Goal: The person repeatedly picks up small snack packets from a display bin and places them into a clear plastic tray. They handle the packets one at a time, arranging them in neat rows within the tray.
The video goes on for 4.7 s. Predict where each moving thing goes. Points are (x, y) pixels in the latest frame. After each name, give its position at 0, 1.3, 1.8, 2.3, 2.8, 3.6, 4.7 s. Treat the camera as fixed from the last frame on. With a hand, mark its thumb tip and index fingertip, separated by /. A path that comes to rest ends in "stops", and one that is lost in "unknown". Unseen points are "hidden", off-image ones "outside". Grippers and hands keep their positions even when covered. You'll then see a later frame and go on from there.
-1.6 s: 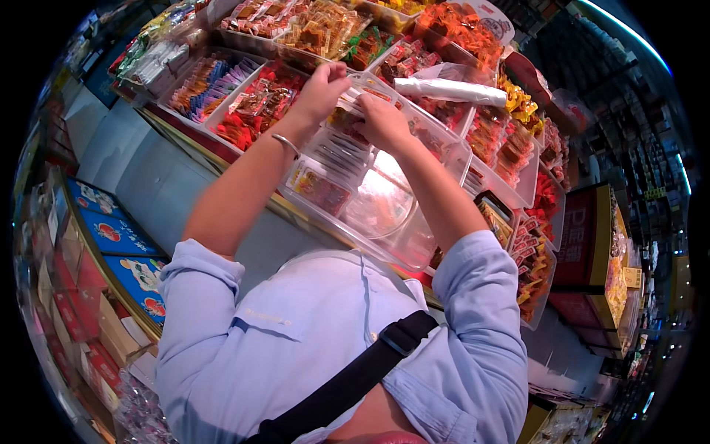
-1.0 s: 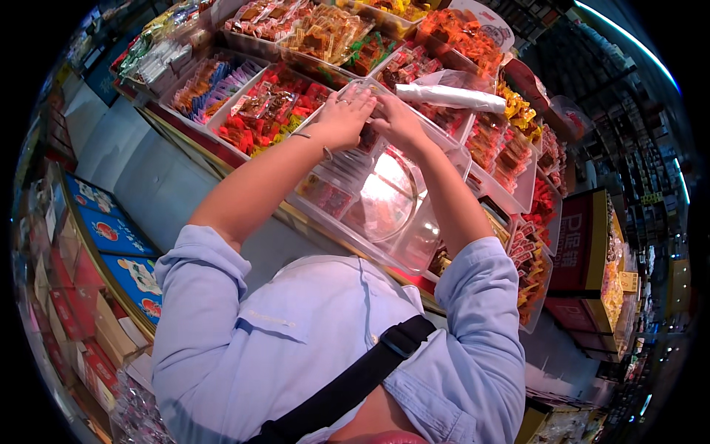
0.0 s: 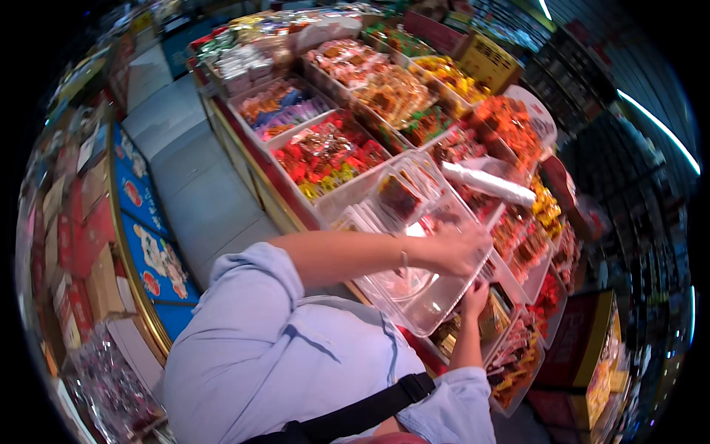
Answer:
clear snack packet with red and yellow label: hidden (494, 277) (476, 237) (479, 247) (479, 248) (478, 247) (476, 240)
left hand: (471, 272)/(490, 241) (484, 258)/(488, 253) (476, 225)/(479, 227) (478, 237)/(484, 238) (478, 239)/(484, 238) (478, 238)/(482, 237) (477, 232)/(480, 229)
right hand: (472, 284)/(477, 281) (504, 282)/(503, 269) (429, 315)/(439, 308) (434, 312)/(442, 305) (435, 310)/(445, 304) (440, 307)/(448, 297) (506, 295)/(504, 293)

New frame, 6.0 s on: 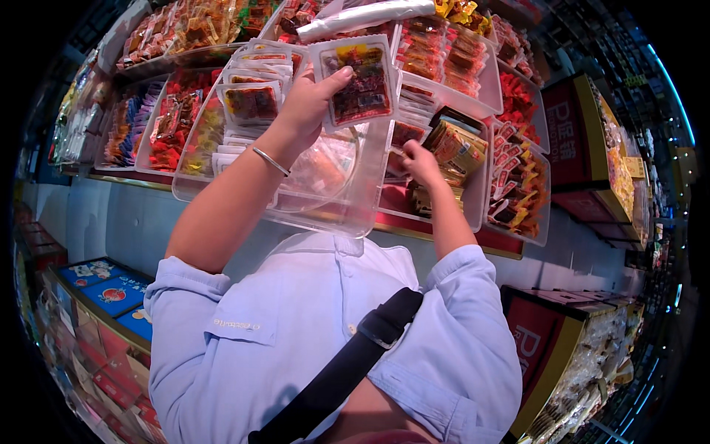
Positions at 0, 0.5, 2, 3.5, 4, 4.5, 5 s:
clear snack packet with red and yellow label: (397, 162) (416, 105) hidden hidden hidden hidden hidden
clear snack packet with red and yellow label: hidden hidden hidden (417, 97) (353, 69) (356, 77) (358, 73)
clear snack packet with red and yellow label: hidden hidden hidden (394, 169) (394, 169) (391, 181) (425, 118)
left hand: (348, 69)/(354, 63) (355, 72)/(363, 70) (250, 98)/(255, 74) (374, 91)/(376, 83) (332, 60)/(341, 54) (343, 80)/(345, 68) (329, 59)/(345, 56)
right hand: (403, 160)/(407, 153) (440, 98)/(431, 95) (277, 99)/(262, 70) (437, 100)/(433, 89) (398, 137)/(405, 133) (400, 169)/(396, 160) (443, 114)/(435, 112)

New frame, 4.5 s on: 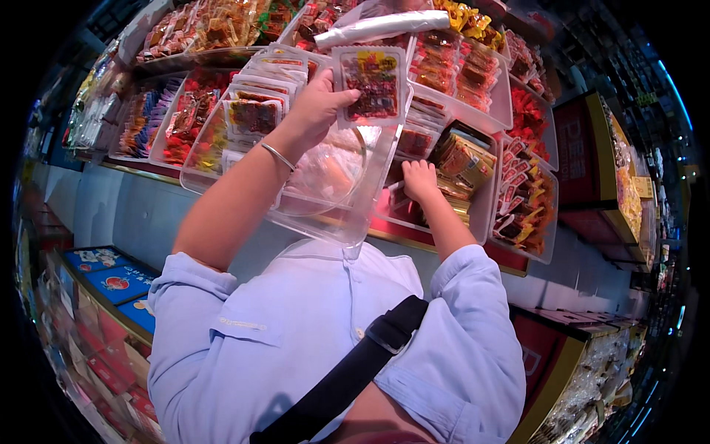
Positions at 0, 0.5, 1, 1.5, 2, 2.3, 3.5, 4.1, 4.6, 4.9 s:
clear snack packet with red and yellow label: (399, 191) (434, 129) (376, 96) (371, 86) (443, 75) (413, 104) (381, 93) (364, 90) (354, 92) (347, 87)
left hand: (356, 88)/(359, 76) (344, 67)/(360, 65) (363, 78)/(372, 74) (368, 79)/(372, 71) (353, 70)/(362, 63) (358, 74)/(366, 65) (371, 85)/(380, 70) (367, 79)/(372, 67) (371, 82)/(375, 68) (363, 77)/(367, 63)
right hand: (410, 180)/(406, 171) (453, 127)/(445, 124) (400, 92)/(405, 97) (406, 96)/(397, 96) (468, 99)/(465, 82) (437, 107)/(437, 102) (421, 87)/(429, 90) (423, 96)/(414, 103) (403, 191)/(409, 174) (397, 192)/(398, 180)

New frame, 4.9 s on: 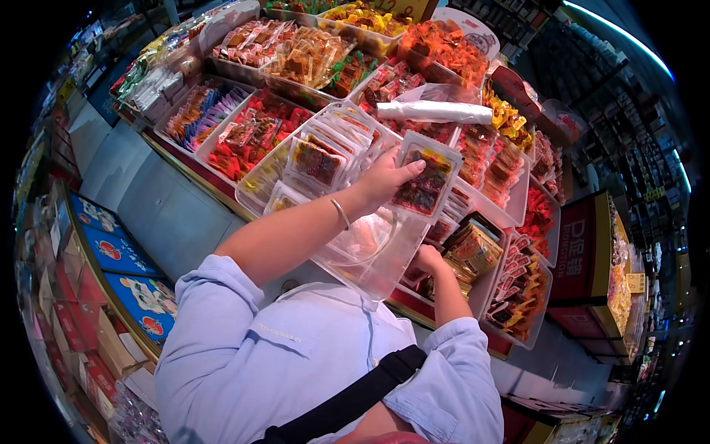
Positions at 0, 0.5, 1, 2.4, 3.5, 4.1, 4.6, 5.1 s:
clear snack packet with red and yellow label: hidden (470, 216) (468, 215) (340, 172) hidden hidden hidden hidden
clear snack packet with red and yellow label: hidden hidden hidden hidden hidden (413, 250) (415, 248) (441, 224)
left hand: (423, 165)/(426, 151) (413, 159)/(415, 152) (415, 154)/(420, 149) (316, 84)/(315, 74) (398, 143)/(408, 128) (397, 165)/(406, 154) (397, 165)/(405, 156) (418, 181)/(420, 170)
right hand: (408, 264)/(411, 254) (488, 211)/(481, 208) (486, 210)/(478, 203) (358, 186)/(368, 166) (385, 169)/(389, 168) (413, 251)/(423, 243) (415, 257)/(416, 252) (451, 224)/(450, 218)

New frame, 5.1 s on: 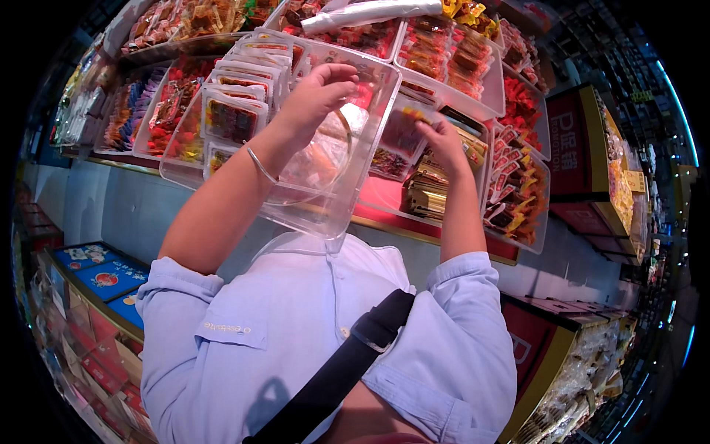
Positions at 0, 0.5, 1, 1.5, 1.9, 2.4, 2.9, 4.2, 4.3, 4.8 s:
clear snack packet with red and yellow label: (405, 127) (370, 100) (357, 84) (358, 88) hidden hidden hidden hidden hidden hidden
clear snack packet with red and yellow label: (389, 164) (389, 164) (384, 176) (411, 113) (358, 94) (359, 91) (351, 86) hidden hidden hidden
clear snack packet with red and yellow label: hidden hidden hidden hidden hidden (386, 164) (416, 141) (344, 88) (344, 88) hidden
clear snack packet with red and yellow label: hidden hidden hidden hidden hidden hidden hidden (399, 108) (397, 108) (372, 107)
left hand: (352, 82)/(353, 71) (366, 89)/(376, 82) (348, 69)/(354, 61) (355, 71)/(364, 65) (359, 73)/(363, 65) (358, 70)/(362, 65) (354, 65)/(359, 59) (356, 67)/(363, 65) (353, 64)/(364, 66) (359, 65)/(379, 70)
right hand: (416, 124)/(414, 118) (414, 96)/(402, 100) (385, 173)/(388, 163) (442, 106)/(432, 109) (414, 90)/(402, 96) (382, 169)/(397, 153) (421, 129)/(422, 126) (437, 94)/(423, 78) (434, 92)/(421, 78) (399, 85)/(419, 57)

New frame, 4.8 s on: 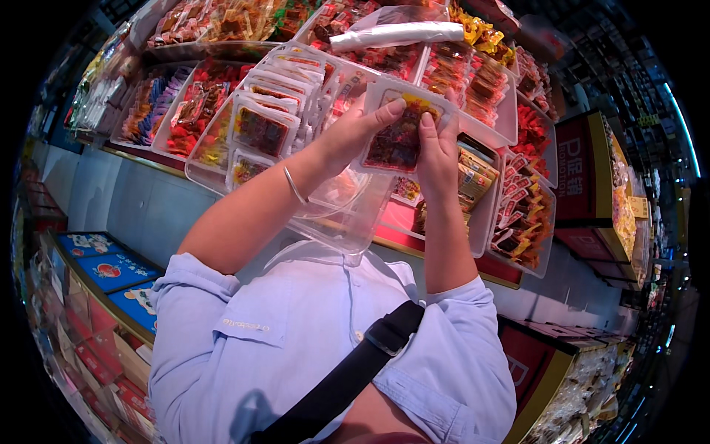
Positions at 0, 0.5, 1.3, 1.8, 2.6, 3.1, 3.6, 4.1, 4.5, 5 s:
clear snack packet with red and yellow label: (402, 133) (400, 118) (281, 110) (247, 155) (301, 185) (291, 182) hidden hidden hidden hidden
clear snack packet with red and yellow label: hidden hidden hidden hidden hidden hidden (404, 184) (406, 186) (415, 133) (404, 114)
left hand: (396, 94)/(410, 98) (375, 79)/(383, 71) (201, 76)/(205, 68) (237, 78)/(239, 69) (274, 97)/(255, 72) (273, 95)/(255, 70) (406, 124)/(408, 101) (410, 139)/(409, 124) (409, 127)/(405, 114) (397, 106)/(399, 100)
right hand: (428, 114)/(447, 88) (405, 130)/(408, 108) (296, 118)/(295, 91) (254, 179)/(254, 147) (297, 198)/(320, 181) (298, 189)/(303, 174) (407, 167)/(414, 160) (405, 177)/(410, 170) (452, 113)/(448, 116) (404, 182)/(414, 171)

